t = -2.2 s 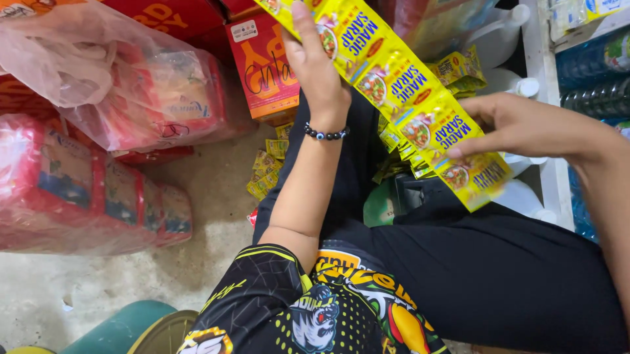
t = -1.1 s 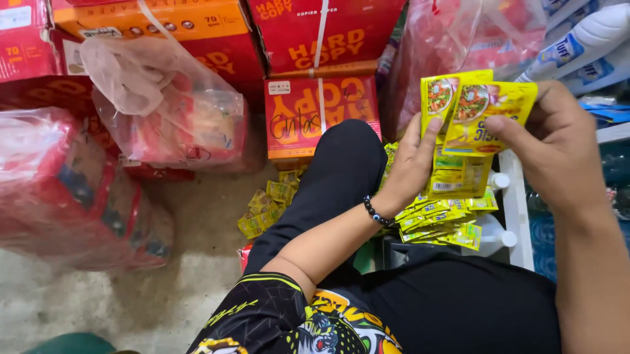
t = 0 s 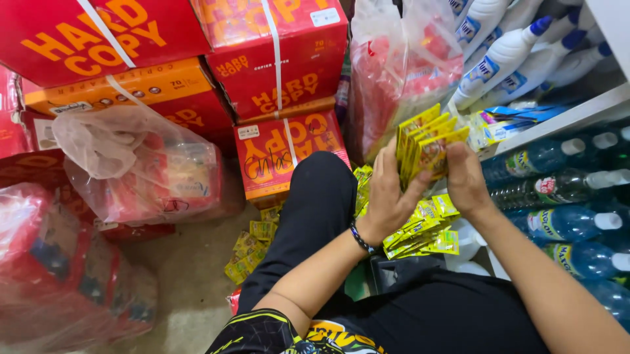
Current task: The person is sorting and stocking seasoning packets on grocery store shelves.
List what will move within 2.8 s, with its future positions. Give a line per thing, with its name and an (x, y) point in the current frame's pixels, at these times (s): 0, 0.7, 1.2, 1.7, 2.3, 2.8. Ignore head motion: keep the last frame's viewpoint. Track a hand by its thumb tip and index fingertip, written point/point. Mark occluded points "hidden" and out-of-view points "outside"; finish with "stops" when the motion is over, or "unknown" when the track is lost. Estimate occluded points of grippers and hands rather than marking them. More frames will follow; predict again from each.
yellow Magic Sarap sachet strip: (429, 146) (403, 145) (409, 153) outside outside outside
left hand: (427, 171)/(400, 132) (383, 157)/(390, 140) (386, 152)/(395, 135) outside outside outside
right hand: (457, 146)/(426, 141) (415, 163)/(428, 122) (416, 159)/(440, 127) outside outside outside

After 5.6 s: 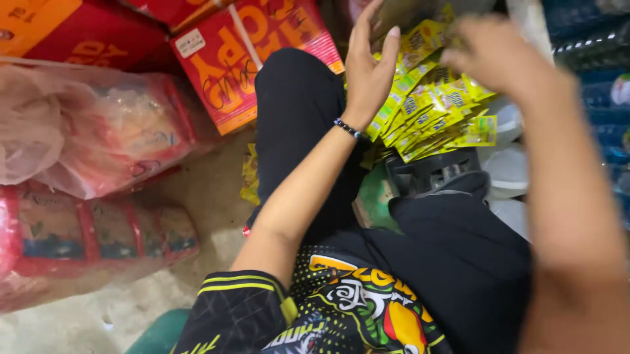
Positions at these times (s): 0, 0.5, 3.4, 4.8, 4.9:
yellow Magic Sarap sachet strip: (421, 41) (403, 49) outside (450, 93) (465, 94)
left hand: (395, 31)/(378, 2) (366, 77)/(347, 73) (511, 46)/(534, 18) (415, 99)/(435, 83) (434, 106)/(455, 100)
right hand: (448, 55)/(465, 37) (375, 76)/(392, 53) outside (483, 151)/(500, 149) (493, 140)/(496, 149)

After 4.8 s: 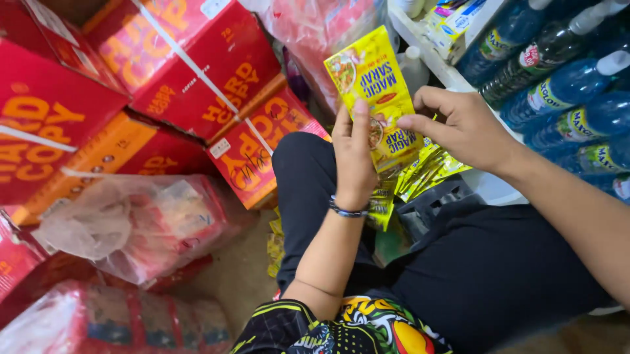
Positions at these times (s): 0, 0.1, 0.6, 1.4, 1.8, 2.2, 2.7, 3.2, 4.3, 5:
yellow Magic Sarap sachet strip: (376, 98) (384, 97) (316, 105) (296, 134) (352, 118) (357, 87) (323, 84) (317, 74) (324, 94) (374, 81)
left hand: (357, 105)/(367, 96) (368, 105)/(380, 102) (231, 69)/(250, 63) (175, 70)/(182, 53) (216, 99)/(232, 84) (301, 113)/(316, 92) (314, 118)/(305, 90) (314, 101)/(304, 73) (283, 102)/(280, 80) (363, 114)/(344, 83)
right hand: (406, 124)/(418, 123) (410, 117)/(418, 124) (404, 185)/(389, 178) (419, 228)/(395, 208) (505, 168)/(478, 141) (418, 137)/(399, 81) (327, 90)/(343, 2) (329, 93)/(321, 31) (380, 137)/(362, 71) (380, 51)/(380, 33)

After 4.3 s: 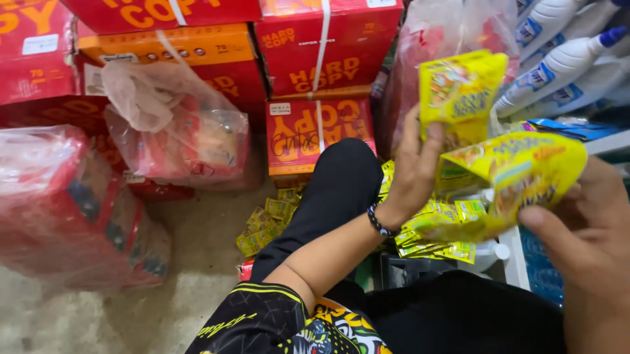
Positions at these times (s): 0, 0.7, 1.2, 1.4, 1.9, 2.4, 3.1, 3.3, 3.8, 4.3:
yellow Magic Sarap sachet strip: (482, 148) (524, 166) (461, 129) (420, 126) (441, 130) (520, 151) (514, 181) (495, 178) (482, 183) (598, 220)
left hand: (434, 126)/(437, 107) (505, 186)/(492, 148) (440, 113)/(451, 98) (381, 92)/(391, 75) (394, 78)/(394, 61) (488, 136)/(486, 119) (480, 152)/(499, 149) (480, 157)/(495, 164) (469, 164)/(482, 163) (598, 191)/(607, 180)
right hand: (516, 216)/(545, 157) (555, 150)/(549, 134) (497, 175)/(475, 139) (445, 215)/(434, 194) (493, 240)/(491, 202) (565, 184)/(586, 156) (552, 153)/(582, 134) (524, 151)/(573, 124) (509, 168)/(494, 157) (622, 221)/(612, 199)

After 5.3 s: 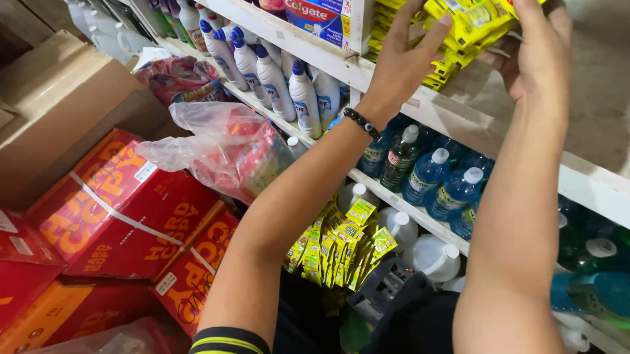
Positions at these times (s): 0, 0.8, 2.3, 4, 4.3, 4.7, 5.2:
yellow Magic Sarap sachet strip: (477, 20) (456, 13) (467, 18) (461, 20) (465, 24) hidden hidden
left hand: (449, 29)/outside (448, 65)/(460, 20) (459, 64)/(447, 15) (460, 61)/(451, 10) (468, 60)/(458, 10) (335, 144)/(318, 122) (312, 238)/(306, 233)

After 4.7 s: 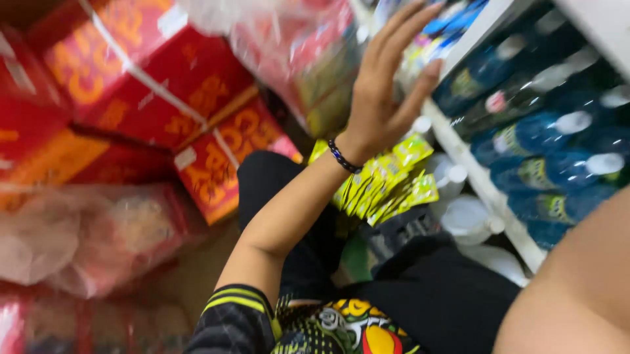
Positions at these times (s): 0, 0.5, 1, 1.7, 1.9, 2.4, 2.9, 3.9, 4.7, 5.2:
yellow Magic Sarap sachet strip: hidden (328, 123) (348, 139) (322, 85) (370, 27) outside (349, 76) (267, 105) (337, 114) (365, 100)
left hand: (437, 74)/(427, 29) (332, 169)/(325, 162) (339, 160)/(332, 153) (331, 104)/(313, 64) (340, 69)/(335, 34) (311, 45)/(337, 23) (321, 53)/(342, 9) (144, 27)/outside (326, 110)/(340, 82) (383, 102)/(366, 72)

